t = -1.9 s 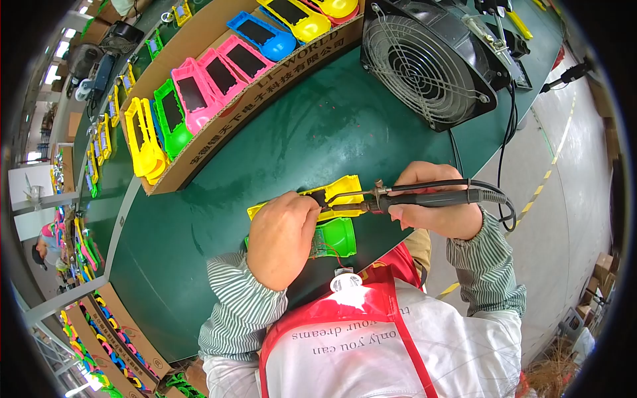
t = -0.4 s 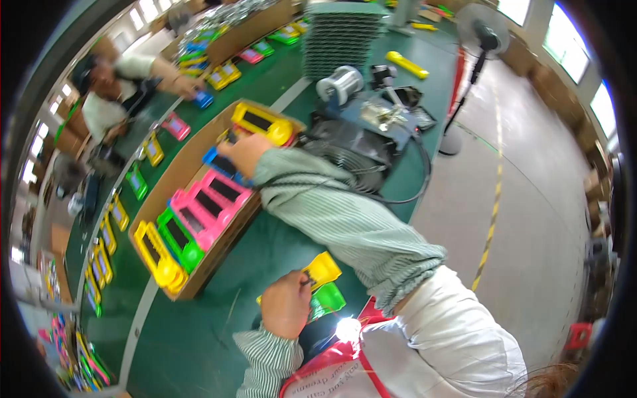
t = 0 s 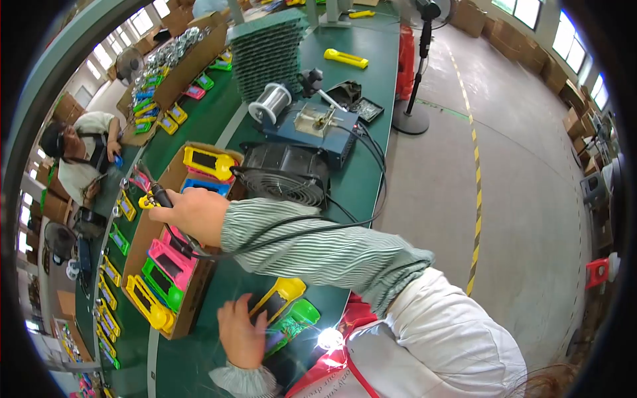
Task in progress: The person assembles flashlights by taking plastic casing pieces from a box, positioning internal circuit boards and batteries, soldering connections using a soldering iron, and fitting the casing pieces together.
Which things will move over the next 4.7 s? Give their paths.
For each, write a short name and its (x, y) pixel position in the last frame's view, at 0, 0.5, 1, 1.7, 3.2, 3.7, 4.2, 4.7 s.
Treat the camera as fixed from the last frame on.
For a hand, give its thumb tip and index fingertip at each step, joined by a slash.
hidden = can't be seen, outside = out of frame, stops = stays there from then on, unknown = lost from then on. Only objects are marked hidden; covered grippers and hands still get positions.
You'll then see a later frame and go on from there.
soldering iron: (159, 196) (264, 271) (280, 278) (262, 302) (266, 289) (266, 288) (264, 281) (262, 275)
yellow flashlight cover with solar panel: (276, 300) (271, 334) (190, 369) (120, 375) hidden hidden hidden hidden
green flashlight base with circuit board: (289, 326) (299, 335) (226, 359) (123, 369) hidden hidden hidden hidden
yellow flashlight cover with solar panel: (148, 201) (230, 281) (246, 296) (225, 308) (282, 259) (281, 260) (281, 263) (230, 281)
left hand: (264, 313)/(252, 298) (287, 361)/(271, 343) (225, 386)/(205, 373) (140, 375)/(128, 375) (358, 139)/(364, 131) (357, 141)/(362, 133) (295, 121)/(303, 100) (122, 343)/(119, 342)
right hand: (183, 219)/(163, 213) (292, 284)/(260, 286) (305, 291)/(279, 293) (282, 312)/(259, 319) (283, 300)/(268, 296) (281, 300)/(268, 293) (289, 296)/(273, 297) (284, 288)/(263, 293)

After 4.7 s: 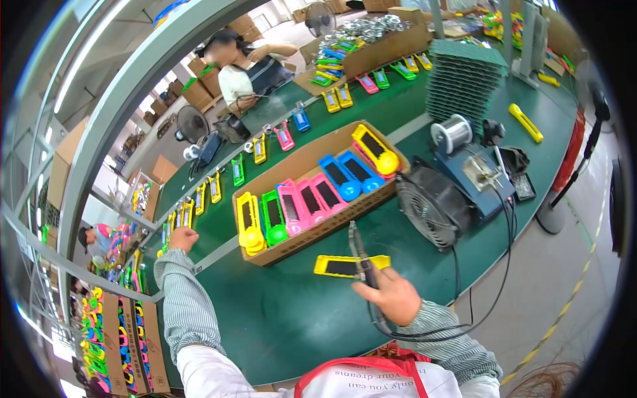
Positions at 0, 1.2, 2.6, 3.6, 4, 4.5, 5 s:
soldering iron: (367, 271) (291, 212) (385, 304) (356, 298) (352, 299) (353, 299) (365, 295)
pink flashlight cover with solar panel: (292, 207) (279, 186) (340, 302) (329, 305) stops
yellow flashlight base with circuit board: (215, 188) (195, 195) (324, 331) stops
left hand: (198, 236)/(195, 233) (200, 208)/(196, 202) (313, 306)/(315, 306) (306, 305)/(305, 305) stops
right hand: (375, 292)/(357, 284) (293, 216)/(276, 195) (379, 308)/(381, 291) (343, 306)/(351, 300) (340, 306)/(348, 299) (340, 305)/(348, 299) (354, 302)/(362, 296)

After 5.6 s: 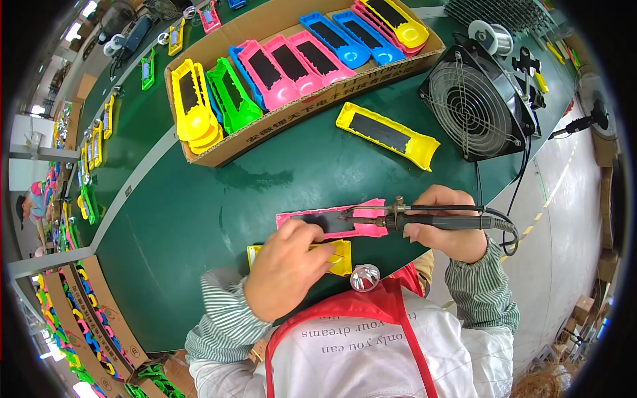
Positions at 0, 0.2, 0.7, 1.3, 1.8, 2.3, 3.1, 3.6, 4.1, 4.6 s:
soldering iron: (423, 221) (430, 218) (432, 214) (423, 210) (451, 219) (450, 236) (437, 220) (427, 213) (448, 214) (456, 223)
pink flashlight cover with solar panel: (330, 221) (330, 221) (336, 218) (337, 217) (337, 217) (335, 218) (340, 216) (340, 215) (348, 214) (349, 213)
left hand: (324, 263)/(327, 251) (338, 258)/(338, 249) (343, 228)/(340, 226) (343, 229)/(341, 225) (345, 227)/(341, 224) (342, 232)/(339, 225) (344, 225)/(342, 223) stops
right hand: (409, 231)/(413, 218) (418, 227)/(423, 215) (426, 224)/(434, 214) (417, 223)/(422, 213) (438, 227)/(443, 217) (439, 244)/(445, 230) (428, 229)/(432, 219) (417, 224)/(421, 215) (439, 225)/(442, 214) (448, 234)/(447, 223)

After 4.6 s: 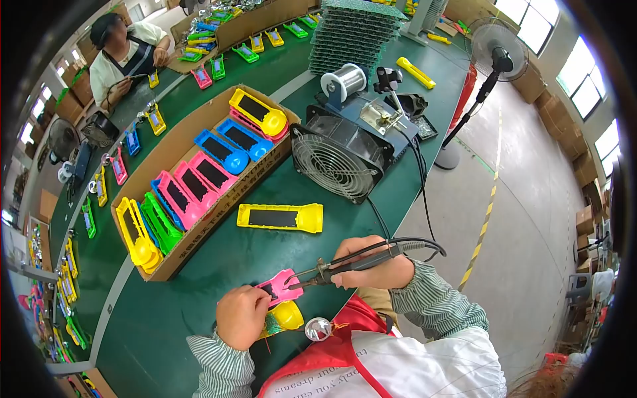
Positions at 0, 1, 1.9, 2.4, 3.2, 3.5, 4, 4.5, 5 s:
soldering iron: (343, 269) (347, 282) (333, 315) (326, 316) (333, 310) (334, 310) (334, 314) (328, 320) (325, 322)
pink flashlight cover with solar panel: (271, 291) (256, 293) stops
yellow flashlight base with circuit board: (274, 321) (262, 323) (262, 322) (262, 321) (263, 321) (258, 323) (260, 323) stops
left hand: (268, 298)/(266, 300) (259, 349)/(264, 341) (264, 333)/(261, 329) (263, 334)/(260, 330) (261, 335)/(259, 329) (240, 368)/(245, 357) (256, 335)/(248, 332) (263, 334)/(256, 331) (263, 334)/(257, 332)
right hand: (337, 281)/(337, 271) (339, 291)/(344, 280) (323, 324)/(326, 314) (317, 325)/(318, 314) (326, 319)/(329, 305) (327, 318)/(330, 306) (327, 323)/(332, 311) (319, 329)/(322, 318) (318, 331)/(320, 318)

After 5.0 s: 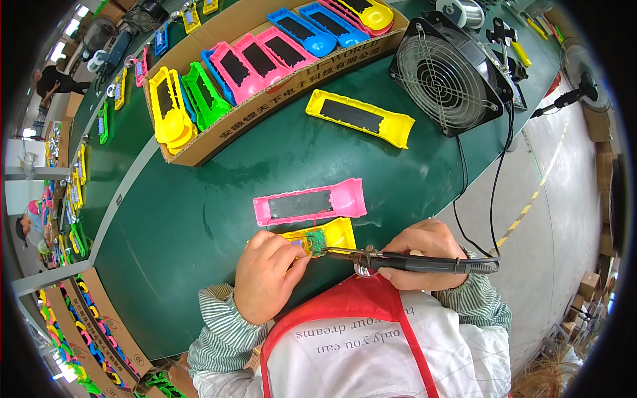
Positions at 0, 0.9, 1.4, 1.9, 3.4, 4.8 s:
soldering iron: (398, 262) (424, 214) (430, 206) (427, 181) (347, 115) (409, 193)
yellow flashlight cover with solar panel: (358, 117) (358, 117) (358, 117) (358, 117) (341, 112) (330, 203)
pink flashlight cover with solar panel: (309, 203) (307, 203) (295, 249) (117, 210) (77, 199) (77, 199)
yellow flashlight base with circuit board: (309, 241) (303, 245) (309, 251) (136, 198) (84, 200) (84, 200)
green flashlight base with circuit board: (104, 123) (104, 123) (104, 123) (104, 123) (74, 155) (308, 241)
left hand: (306, 259)/(300, 254) (276, 206)/(271, 188) (269, 275)/(275, 251) (119, 257)/(96, 239) (88, 169)/(79, 163) (338, 247)/(339, 244)
right hand: (386, 271)/(394, 256) (412, 224)/(420, 209) (419, 211)/(428, 202) (416, 189)/(429, 178) (332, 142)/(335, 126) (395, 222)/(390, 197)

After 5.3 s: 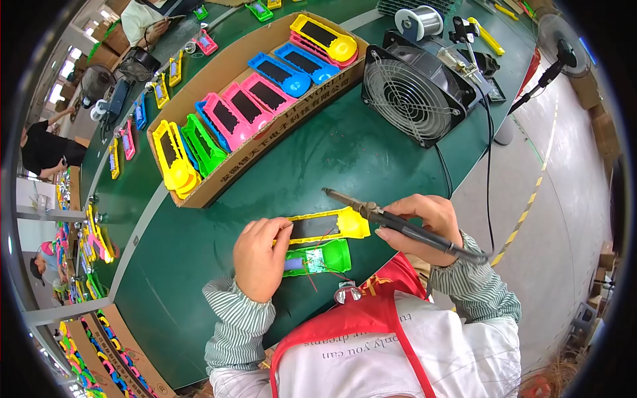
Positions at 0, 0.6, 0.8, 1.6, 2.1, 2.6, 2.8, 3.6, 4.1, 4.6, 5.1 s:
soldering iron: (398, 224) (352, 214) (348, 214) (347, 212) (373, 212) (393, 208) (397, 207) (395, 210) (400, 208) (418, 216) (417, 220)
yellow flashlight cover with solar panel: (318, 227) (301, 229) (298, 229) (305, 228) (308, 228) (314, 223) stops
left hand: (290, 230)/(287, 227) (277, 237)/(273, 236) (277, 237)/(273, 237) unknown
right hand: (382, 231)/(390, 211) (338, 226)/(344, 219) (334, 227)/(340, 219) (340, 224)/(345, 215) (364, 222)/(368, 213) (384, 217)/(389, 208) (389, 216)/(394, 207) (388, 219)/(392, 211) (396, 216)/(400, 209) (407, 224)/(413, 214) (408, 228)/(415, 218)

